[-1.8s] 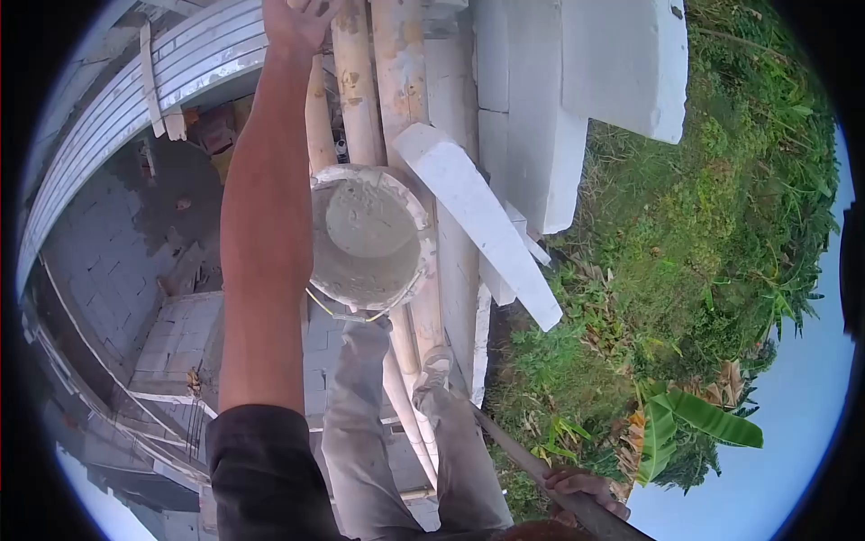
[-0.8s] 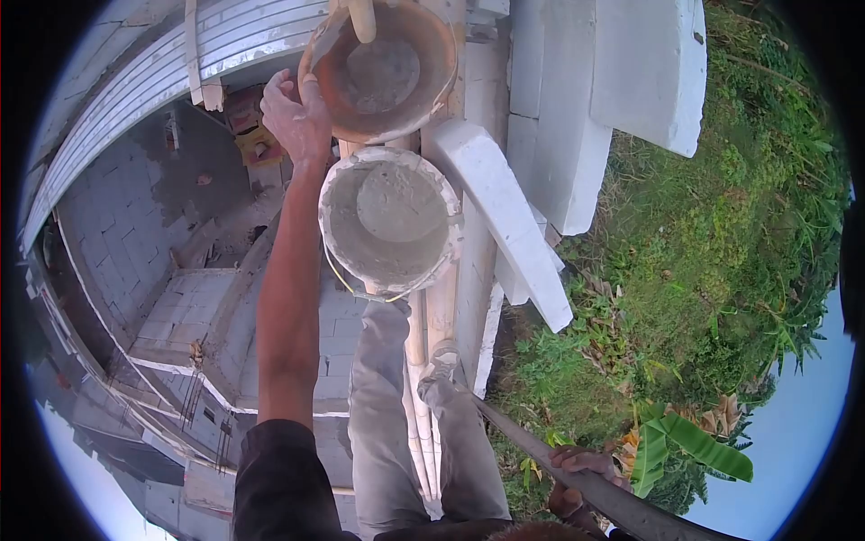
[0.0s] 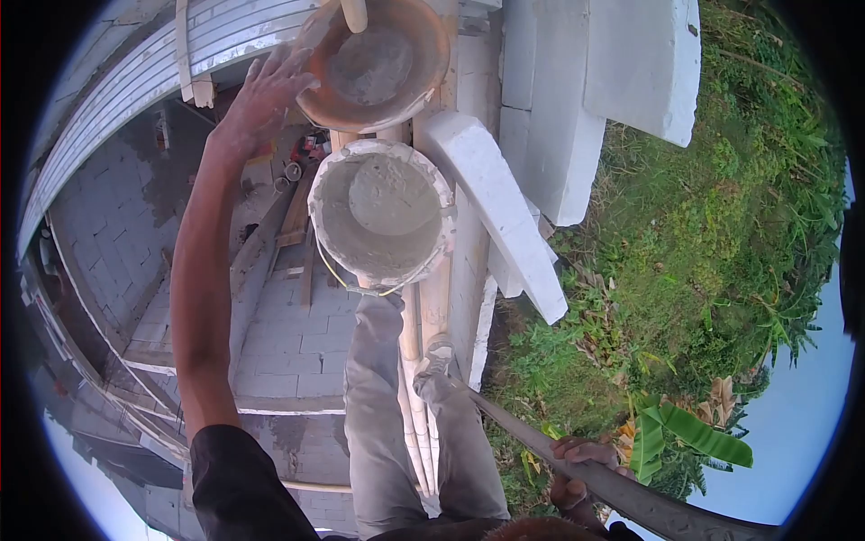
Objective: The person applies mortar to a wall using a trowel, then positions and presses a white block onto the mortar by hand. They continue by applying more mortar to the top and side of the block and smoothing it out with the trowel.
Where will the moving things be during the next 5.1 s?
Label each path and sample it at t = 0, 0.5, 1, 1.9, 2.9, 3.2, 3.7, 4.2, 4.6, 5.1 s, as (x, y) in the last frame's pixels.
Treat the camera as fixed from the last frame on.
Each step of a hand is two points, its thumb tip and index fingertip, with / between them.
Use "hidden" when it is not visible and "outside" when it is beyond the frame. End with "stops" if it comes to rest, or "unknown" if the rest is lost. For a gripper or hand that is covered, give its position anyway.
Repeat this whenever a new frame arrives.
mortar-coated bucket with yellow handle: (381, 212) (381, 212) (381, 212) (381, 212) (381, 212) (381, 212) (380, 299) outside outside outside
trowel with wooden handle: (355, 23) (368, 30) (294, 74) (440, 392) (631, 452) (634, 434) (626, 462) outside outside outside
left hand: (283, 96)/(312, 71) outside (216, 157)/(193, 145) (421, 491)/(433, 454) (321, 272)/(330, 283) (317, 276)/(329, 278) (323, 342)/(337, 356) outside unknown
right hand: (571, 491)/(611, 464) (563, 494)/(626, 461) (571, 479)/(580, 448) (421, 501)/(446, 464) (549, 500)/(572, 486) (547, 482)/(568, 468) (575, 526)/(598, 515) outside unknown

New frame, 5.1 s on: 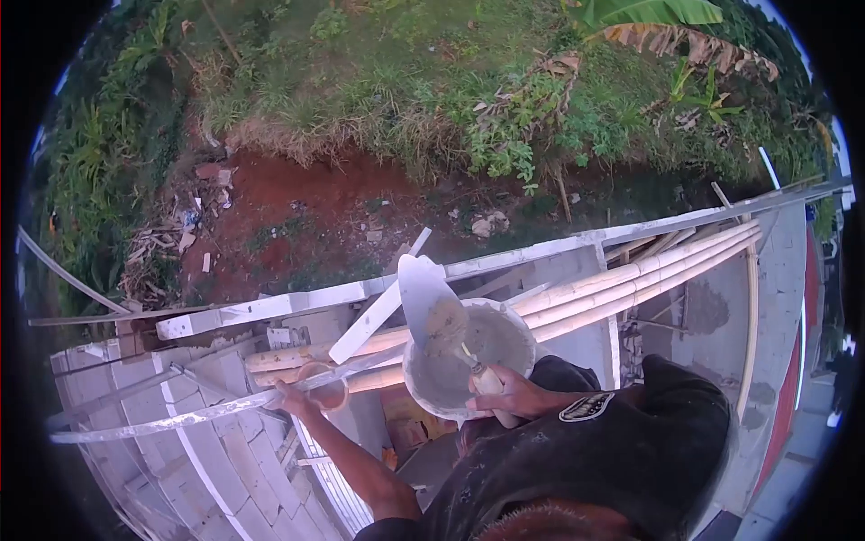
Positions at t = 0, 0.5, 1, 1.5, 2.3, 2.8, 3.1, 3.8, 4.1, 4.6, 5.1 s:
mortar-coated bucket with yellow handle: (473, 358) (559, 309) (589, 271) (594, 247) (575, 250) (589, 245) (594, 245) (577, 260) (574, 263) (570, 283) (543, 333)
trowel with wooden handle: (446, 327) (559, 265) (622, 224) (624, 199) (629, 188) (627, 196) (624, 199) (603, 211) (597, 222) (582, 260) (543, 362)
left hand: (272, 377)/(270, 398) (252, 363)/(243, 377) (277, 376)/(285, 386) (280, 374)/(284, 384) (294, 377)/(290, 394) (388, 342)/(380, 358) (386, 344)/(378, 354) (417, 330)/(401, 355) (429, 325)/(422, 341) (443, 326)/(429, 347) (564, 359)/(560, 350)
right hand: (470, 402)/(473, 389) (562, 339)/(557, 328) (610, 280)/(612, 274) (620, 251)/(624, 245) (625, 239)/(629, 234) (629, 238)/(633, 234) (629, 239)/(632, 235) (619, 249)/(620, 242) (616, 262)/(617, 253) (603, 296)/(604, 288) (578, 360)/(563, 355)

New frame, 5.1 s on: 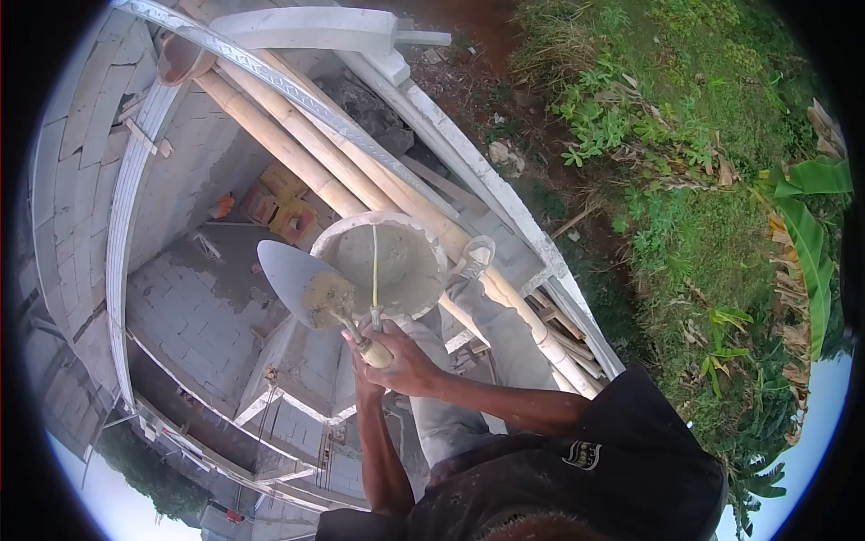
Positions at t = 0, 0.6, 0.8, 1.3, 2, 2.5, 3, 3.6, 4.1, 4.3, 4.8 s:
mortar-coated bucket with yellow handle: (380, 268) (347, 224) (360, 217) (362, 224) (355, 220) (355, 212) (371, 221) (379, 222) (379, 217) (375, 215) (369, 210)
trowel with wooden handle: (328, 300) (621, 303) (639, 322) (584, 284) (440, 189) (377, 207) (381, 215) (392, 220) (391, 236) (393, 234) (395, 225)
left hand: (359, 334)/(379, 315) (312, 243)/(325, 255) (324, 233)/(338, 245) (327, 245)/(344, 256) (296, 257)/(304, 255) (294, 232)/(310, 227) (317, 235)/(329, 232) (327, 248)/(336, 239) (318, 234)/(335, 234) (312, 220)/(328, 220) (310, 216)/(322, 215)
right hand: (368, 366)/(364, 329) (606, 344)/(617, 335) (625, 360)/(634, 354) (578, 332)/(585, 320) (483, 220)/(475, 197) (410, 214)/(389, 206) (419, 215)/(407, 209) (415, 230)/(412, 219) (425, 243)/(417, 231) (427, 240)/(418, 230) (429, 235)/(424, 224)

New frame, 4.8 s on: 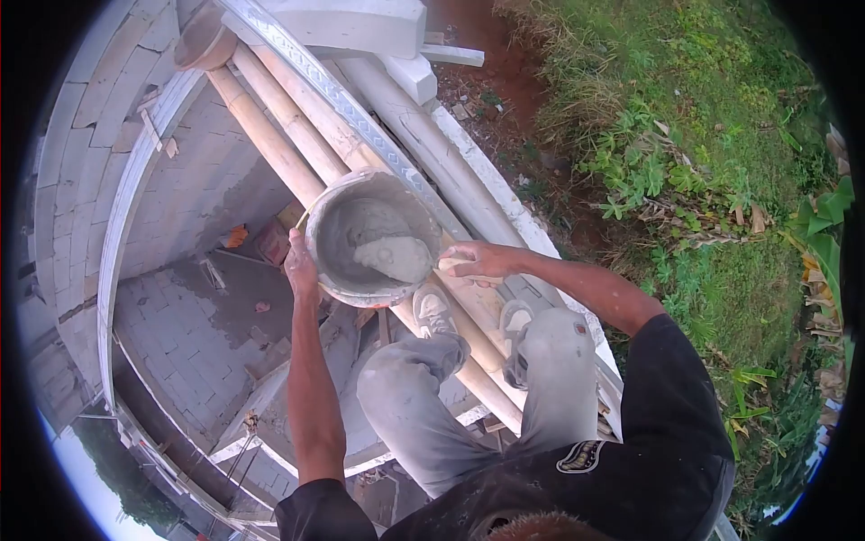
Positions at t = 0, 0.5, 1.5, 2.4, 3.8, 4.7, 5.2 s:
mortar-coated bucket with yellow handle: (373, 238) (372, 233) (379, 239) (371, 236) (375, 243) (381, 264) (382, 270)
trowel with wooden handle: (406, 258) (406, 248) (402, 253) (463, 121) (504, 185) (402, 259) (395, 287)
left hand: (293, 232)/(312, 237) (291, 226)/(312, 231) (301, 231)/(324, 236) (289, 251)/(312, 258) (300, 272)/(313, 275) (325, 294)/(342, 297) (325, 305)/(341, 308)
right hand: (451, 275)/(445, 262) (448, 267)/(443, 250) (451, 278)/(445, 258) (470, 148)/(475, 136) (514, 220)/(519, 202) (442, 269)/(432, 255) (437, 291)/(429, 277)

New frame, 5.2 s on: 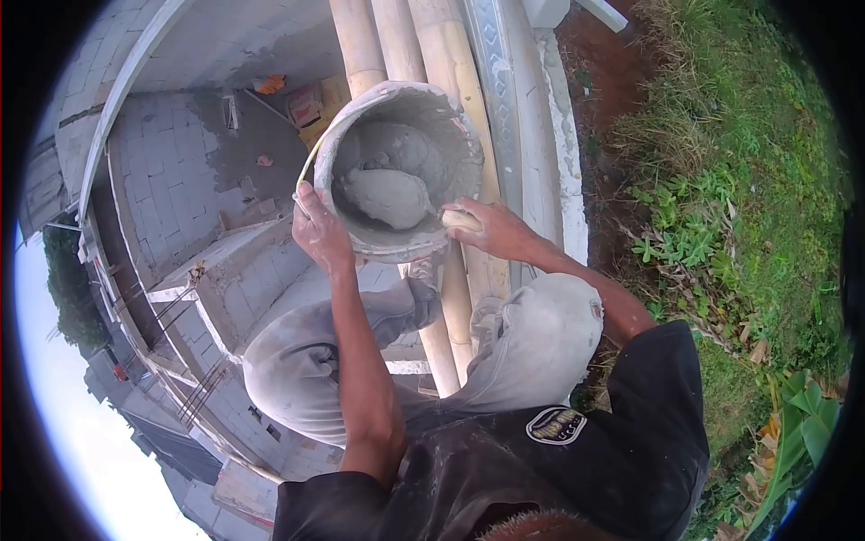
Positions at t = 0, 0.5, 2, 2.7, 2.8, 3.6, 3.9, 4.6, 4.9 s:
trowel with wooden handle: (403, 202) (536, 204) (577, 247) (466, 164) (461, 142) (429, 203) (499, 201) (578, 135) (584, 200)
left hand: (301, 184)/(323, 196) (300, 182)/(324, 193) (308, 179)/(315, 183) (293, 191)/(307, 193) (293, 194)/(311, 191) (289, 197)/(302, 194) (287, 200)/(298, 201) stops
right hand: (452, 233)/(449, 209) (576, 267)/(577, 240) (573, 275)/(582, 259) (523, 219)/(507, 185) (491, 195)/(472, 161) (473, 246)/(465, 215) (544, 265)/(543, 232) (573, 168)/(582, 154) (578, 238)/(584, 223)

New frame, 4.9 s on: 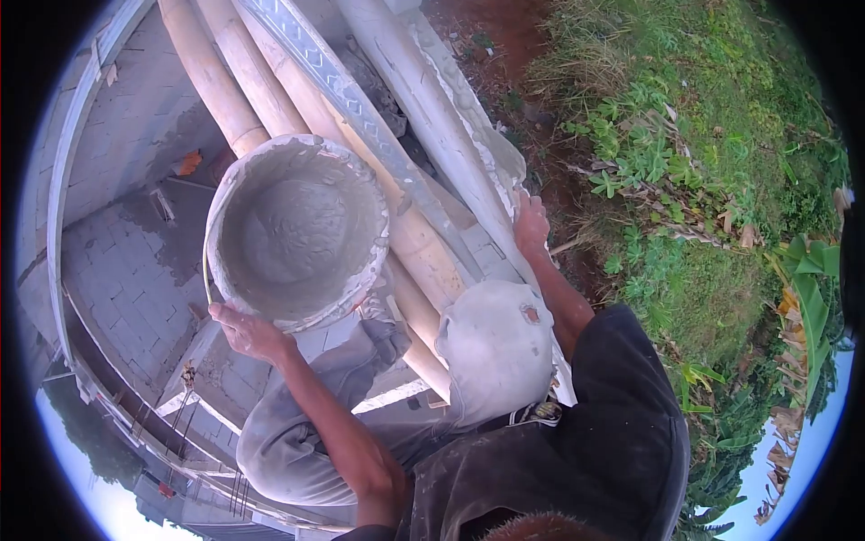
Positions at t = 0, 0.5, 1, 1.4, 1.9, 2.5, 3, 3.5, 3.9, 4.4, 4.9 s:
trowel with wooden handle: (510, 168) (528, 215) (533, 211) (476, 89) (464, 75) (430, 38) (431, 39) (416, 181) (335, 214) (333, 247) (350, 257)
right hand: (518, 209)/(518, 191) (535, 256)/(535, 237) (536, 255)/(538, 232) (491, 128)/(488, 108) (483, 114)/(480, 91) (444, 67)/(445, 54) (450, 70)/(448, 58) (470, 242)/(472, 213) (365, 236)/(357, 224) (387, 274)/(373, 247) (422, 293)/(408, 261)

